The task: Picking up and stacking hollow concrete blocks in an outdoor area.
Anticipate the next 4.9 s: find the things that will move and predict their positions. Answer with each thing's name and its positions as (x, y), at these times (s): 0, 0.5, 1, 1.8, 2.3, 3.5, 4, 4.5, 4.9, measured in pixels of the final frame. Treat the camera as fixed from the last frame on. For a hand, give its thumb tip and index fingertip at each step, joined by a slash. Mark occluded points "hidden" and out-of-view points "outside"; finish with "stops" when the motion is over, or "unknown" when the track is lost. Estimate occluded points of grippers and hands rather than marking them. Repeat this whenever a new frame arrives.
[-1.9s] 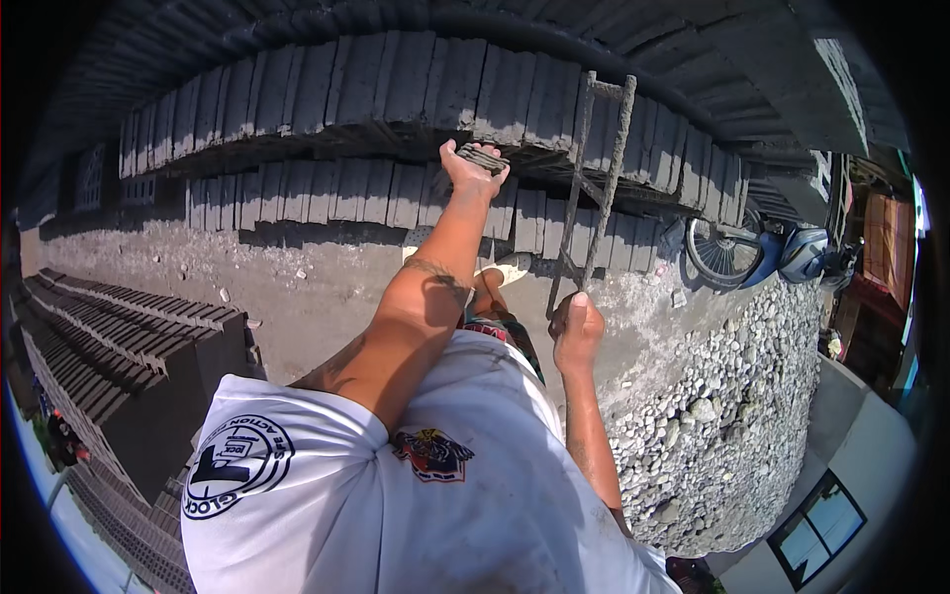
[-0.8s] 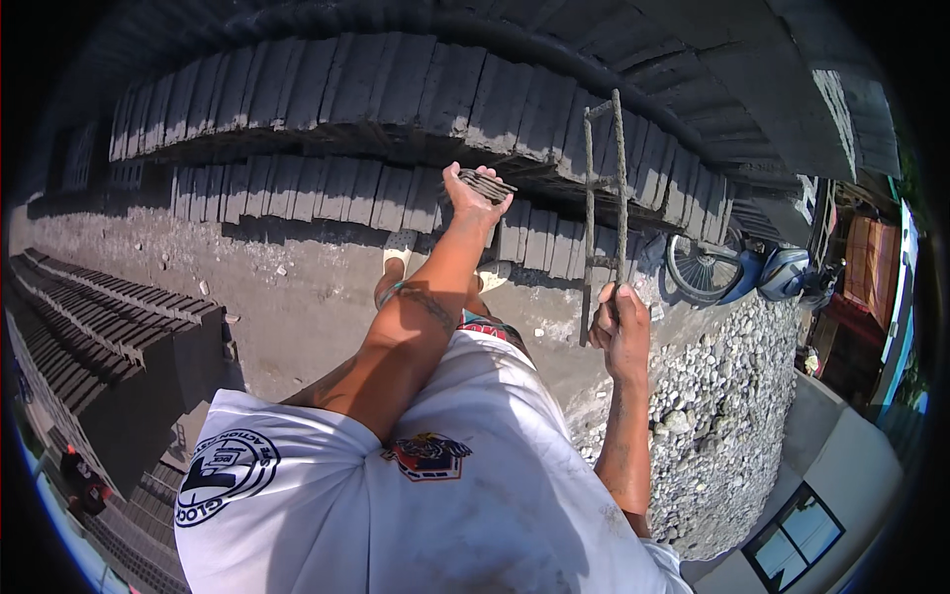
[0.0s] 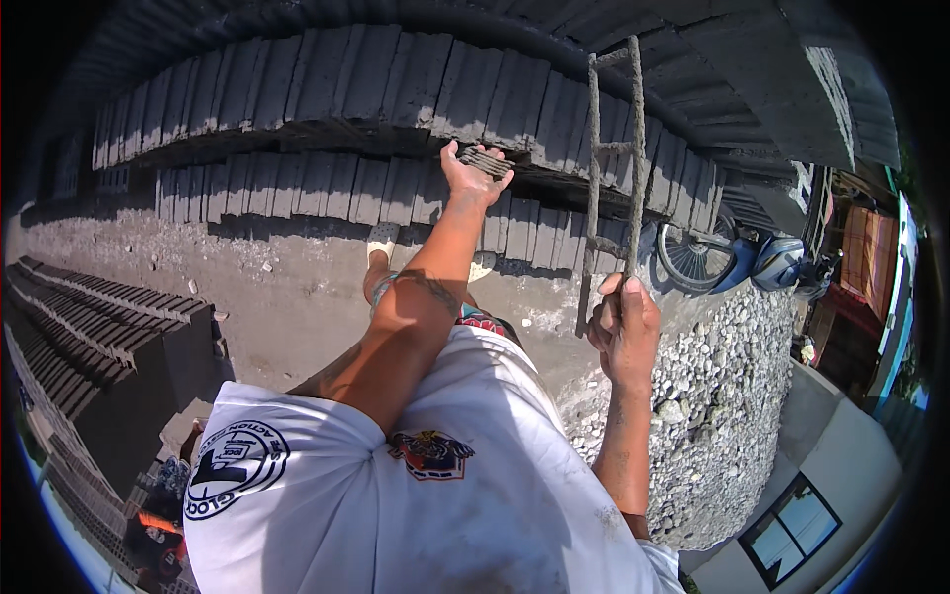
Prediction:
ladder-shaped metal frame: (615, 171) (639, 163) (594, 190) (616, 257) (625, 247) (597, 240) (602, 251) (682, 251) (741, 231)
thick bundle of metal frames: (485, 162) (487, 163) (488, 163) (515, 197) (529, 177) (530, 181) (527, 188) (553, 217) (562, 210)
left hand: (453, 142)/(483, 146) (458, 142)/(487, 146) (459, 143)/(486, 148) (486, 174)/(516, 182) (496, 158)/(527, 160) (502, 163)/(531, 167) (497, 172)/(528, 169) (524, 198)/(554, 200) (533, 192)/(564, 195)
right hand: (637, 281)/(605, 291) (646, 263)/(616, 276) (619, 261)/(596, 277) (637, 324)/(618, 340) (644, 310)/(630, 331) (624, 293)/(614, 314) (633, 300)/(625, 323) (696, 317)/(683, 334) (729, 337)/(704, 347)

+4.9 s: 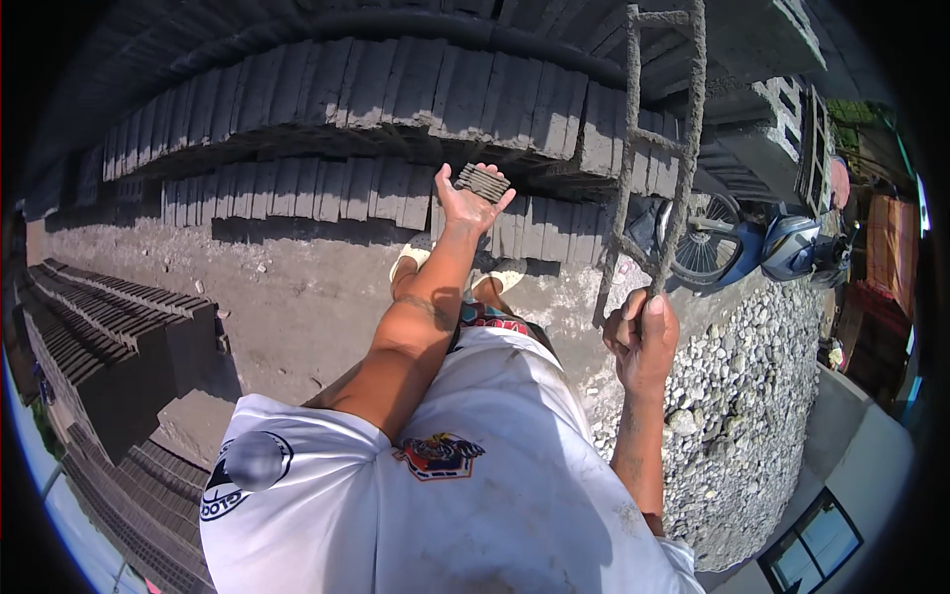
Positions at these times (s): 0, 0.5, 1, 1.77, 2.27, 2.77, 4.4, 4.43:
ladder-shaped metal frame: (656, 151) (625, 574) (561, 512) (552, 485) (547, 471) hidden hidden hidden
thick bundle of metal frames: (482, 183) (499, 264) (559, 370) (538, 402) (556, 392) (674, 386) (793, 120) (793, 120)
left hand: (447, 168)/(483, 167) (512, 221)/(518, 260) (585, 343)/(565, 363) (510, 404)/(517, 381) (523, 419)/(520, 379) (714, 315)/(702, 344) (583, 293)/(572, 263) (537, 303)/(524, 281)
right hand: (661, 300)/(629, 317) outside/(609, 585) (545, 527)/(551, 521) unknown

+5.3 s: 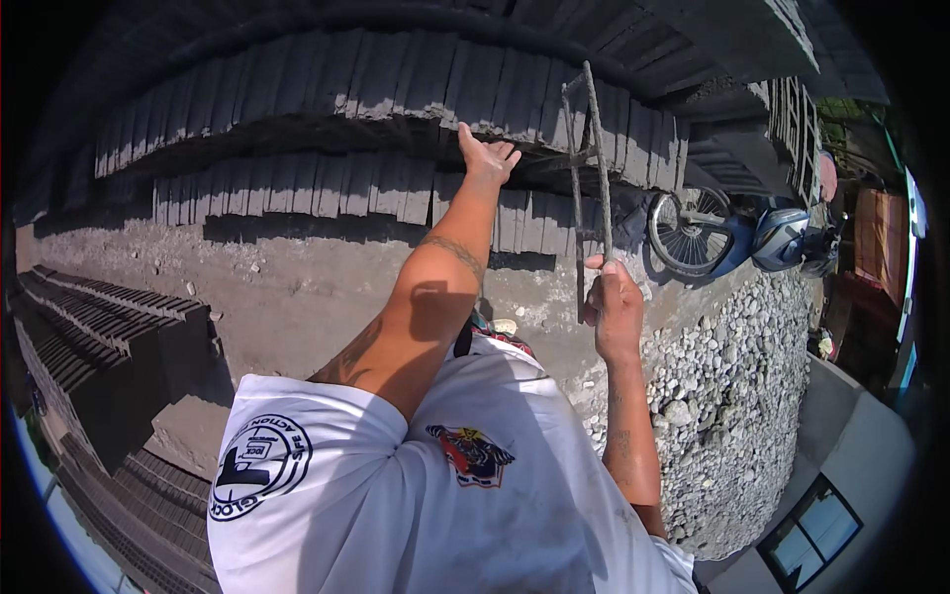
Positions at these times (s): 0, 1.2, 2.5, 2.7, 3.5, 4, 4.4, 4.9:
ladder-shaped metal frame: (589, 178) (619, 155) (592, 214) (639, 176) (644, 241) (659, 237) (660, 238) (688, 220)
bundle of metal frames: hidden (505, 169) (534, 161) (533, 162) (563, 183) (580, 181) stops
left hand: (462, 124)/(487, 144) (466, 152)/(498, 161) (493, 145)/(535, 148) (493, 146)/(534, 149) (532, 155)/(564, 167) (548, 156)/(579, 164) stops
right hand: (613, 269)/(591, 270) (642, 265)/(617, 267) (617, 275)/(596, 278) (645, 271)/(621, 267) (670, 289)/(652, 291) (687, 285)/(670, 290) (690, 281)/(674, 285) (712, 279)/(694, 284)

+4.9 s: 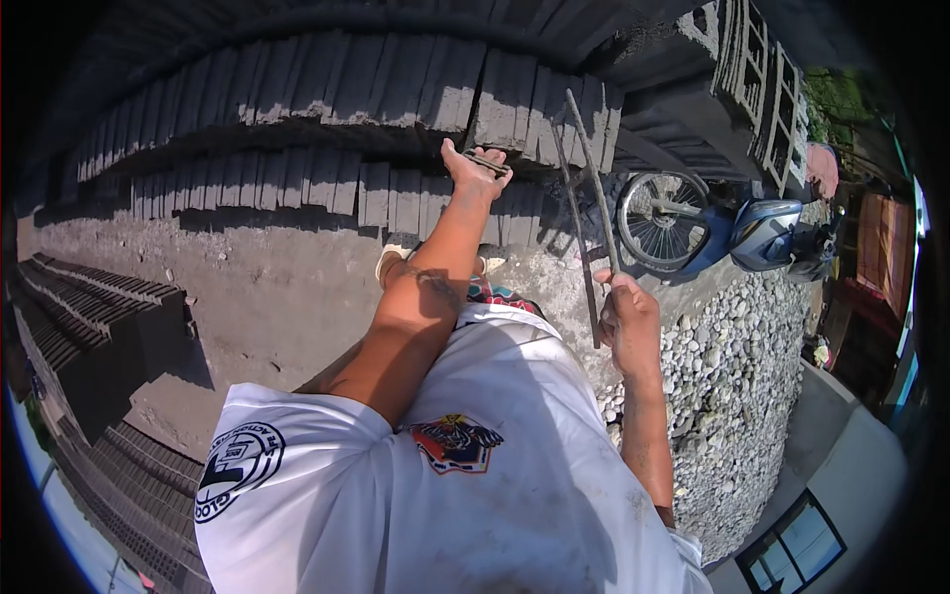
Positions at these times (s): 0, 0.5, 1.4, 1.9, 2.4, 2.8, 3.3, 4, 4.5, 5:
ladder-shaped metal frame: (585, 200) (596, 190) (615, 267) (689, 431) (391, 358) (532, 425) (528, 434) (523, 443) (533, 426) (545, 405)
bundle of metal frames: (485, 162) (482, 164) (443, 230) (369, 300) (365, 334) (307, 369) (540, 391) hidden (790, 64) (827, 153)
left hand: (446, 144)/(482, 147) (442, 146)/(481, 148) (409, 209)/(441, 225) (356, 262)/(373, 283) (352, 302)/(373, 322) (292, 342)/(312, 353) (497, 384)/(550, 354) unknown
right hand: (618, 276)/(595, 282) (627, 281)/(602, 283) (638, 321)/(624, 325) (681, 462)/(675, 454) (425, 376)/(425, 372) (537, 423)/(533, 421) (543, 463)/(539, 462) (519, 448)/(524, 450) (528, 471)/(525, 469) (574, 443)/(571, 443)

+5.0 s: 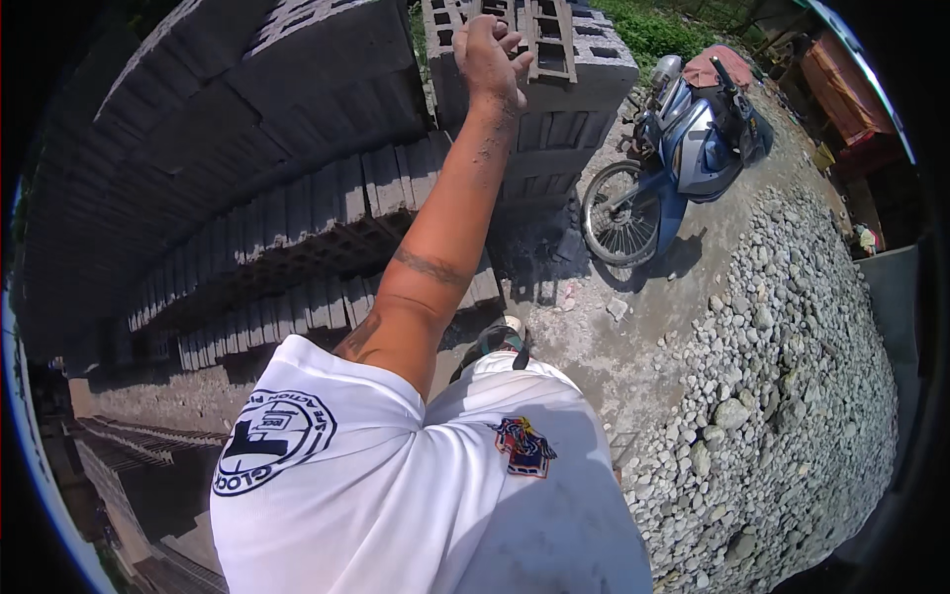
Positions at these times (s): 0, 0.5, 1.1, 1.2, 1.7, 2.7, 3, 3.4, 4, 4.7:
ladder-shaped metal frame: (569, 434) (565, 396) (528, 311) (520, 320) (526, 305) (516, 314) (514, 291) (509, 280) (514, 313) (505, 300)
small bundle of metal frames: hidden hidden hidden hidden hidden (501, 311) (495, 313) (474, 318) stops
left hand: (498, 17)/(504, 20) (434, 428)/(430, 424) (477, 339)/(475, 346) (482, 324)/(482, 331) (483, 308)/(489, 302) (477, 315)/(491, 303) (474, 316)/(490, 304) (454, 319)/(468, 313) (446, 309)/(457, 312) (449, 312)/(462, 310)
right hand: (617, 464)/(612, 464) (576, 426)/(569, 433) (552, 346)/(548, 355) (548, 344)/(545, 354) (564, 329)/(562, 340) (554, 329)/(555, 340) (557, 326)/(557, 336) (548, 327)/(548, 336) (552, 333)/(554, 343) (545, 329)/(547, 340)

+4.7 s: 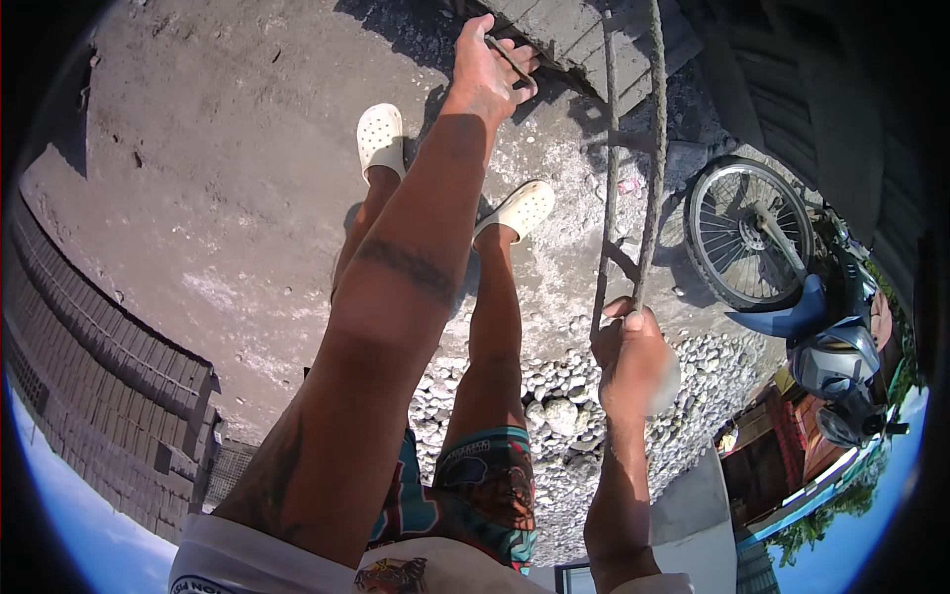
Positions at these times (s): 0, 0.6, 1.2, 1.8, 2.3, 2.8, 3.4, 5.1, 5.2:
ladder-shaped metal frame: (634, 148) (606, 205) (578, 96) (565, 119) (578, 117) (660, 48) outside outside outside
small bundle of metal frames: (509, 61) (522, 60) (461, 31) (460, 23) (457, 21) (457, 24) (398, 19) (402, 2) (396, 4)
left hand: (486, 19)/(510, 42) (494, 18)/(514, 44) outside/(471, 12) outside outside/(464, 1) outside/(465, 5) outside/(406, 1) outside outside
right hand: (635, 310)/(605, 314) (624, 331)/(598, 334) (608, 286)/(575, 283) (603, 283)/(572, 287) (604, 318)/(575, 310) (649, 285)/(604, 288) (635, 265)/(584, 260) (638, 225)/(580, 243) (632, 216)/(575, 235)

